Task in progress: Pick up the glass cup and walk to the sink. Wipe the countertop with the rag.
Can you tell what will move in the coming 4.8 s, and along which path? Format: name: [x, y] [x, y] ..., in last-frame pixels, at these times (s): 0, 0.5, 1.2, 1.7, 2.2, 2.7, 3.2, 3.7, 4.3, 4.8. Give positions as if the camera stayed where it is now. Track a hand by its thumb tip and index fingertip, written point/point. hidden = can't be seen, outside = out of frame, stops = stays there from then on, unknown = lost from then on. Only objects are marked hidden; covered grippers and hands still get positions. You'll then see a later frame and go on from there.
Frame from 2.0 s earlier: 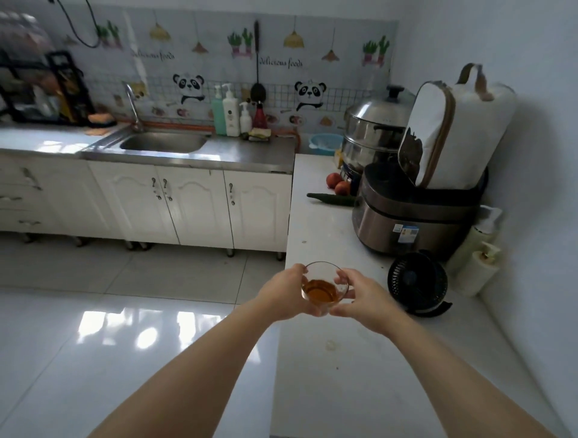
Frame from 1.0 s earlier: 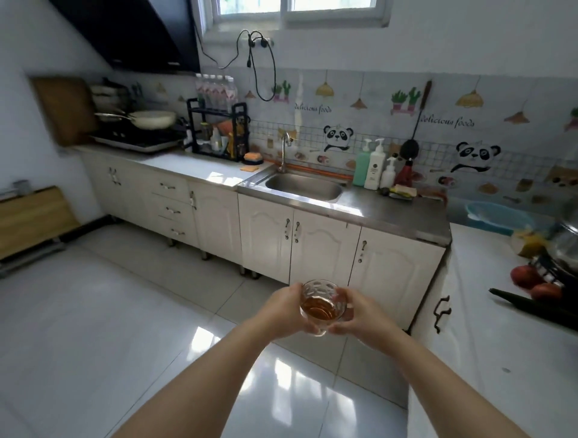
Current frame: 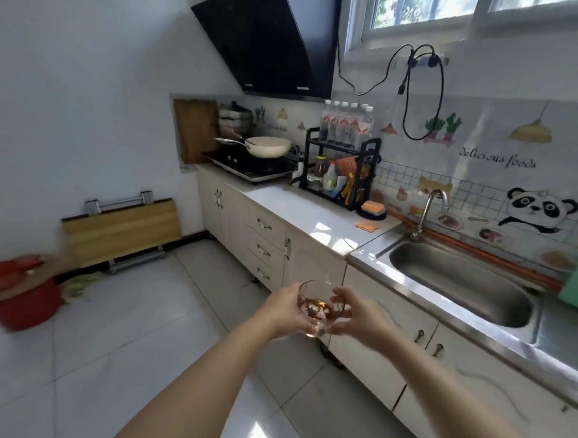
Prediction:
glass cup of tea: [320, 306] [304, 229] [326, 199] [333, 203] [335, 208] stops
orange rag: [367, 227] [367, 227] [367, 227] [367, 227] [367, 227] [367, 227] [367, 221] [365, 224] [375, 224] [437, 255]
left hand: [321, 335]/[312, 291] [300, 240]/[302, 223] [321, 204]/[321, 194] [331, 206]/[331, 201] [331, 211]/[334, 204] [331, 212]/[334, 205] [332, 227]/[329, 231] [330, 230]/[327, 234] [348, 218]/[351, 212] [393, 235]/[406, 230]
right hand: [325, 330]/[326, 292] [301, 241]/[309, 223] [322, 203]/[331, 197] [329, 205]/[339, 200] [331, 209]/[340, 204] [333, 213]/[345, 207] [355, 222]/[364, 216] [353, 223]/[361, 219] [365, 221]/[371, 219] [418, 242]/[431, 241]

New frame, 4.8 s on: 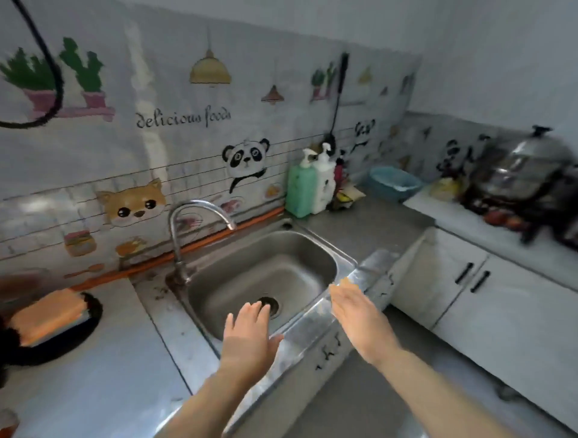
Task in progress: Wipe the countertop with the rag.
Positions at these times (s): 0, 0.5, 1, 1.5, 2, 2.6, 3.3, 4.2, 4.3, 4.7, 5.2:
orange rag: [343, 286] outside outside outside outside outside outside outside outside outside outside
left hand: [283, 328]/[268, 298] [530, 357]/[511, 319] outside outside outside outside outside outside outside outside outside
right hand: [336, 300]/[331, 281] outside outside outside outside outside outside outside outside outside outside

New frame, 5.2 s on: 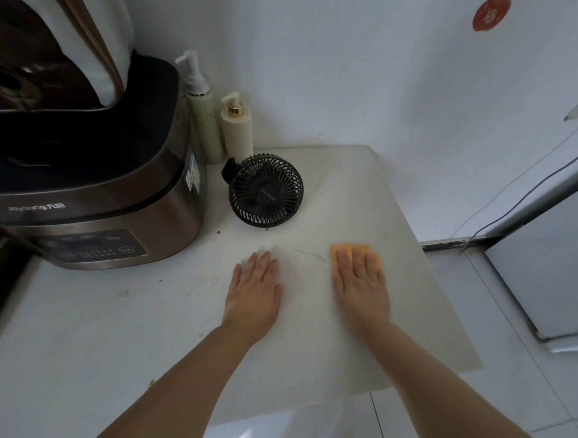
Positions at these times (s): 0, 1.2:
orange rag: [355, 257] [321, 182]
left hand: [280, 276]/[273, 249] [282, 291]/[274, 274]
right hand: [336, 273]/[338, 245] [306, 192]/[308, 175]

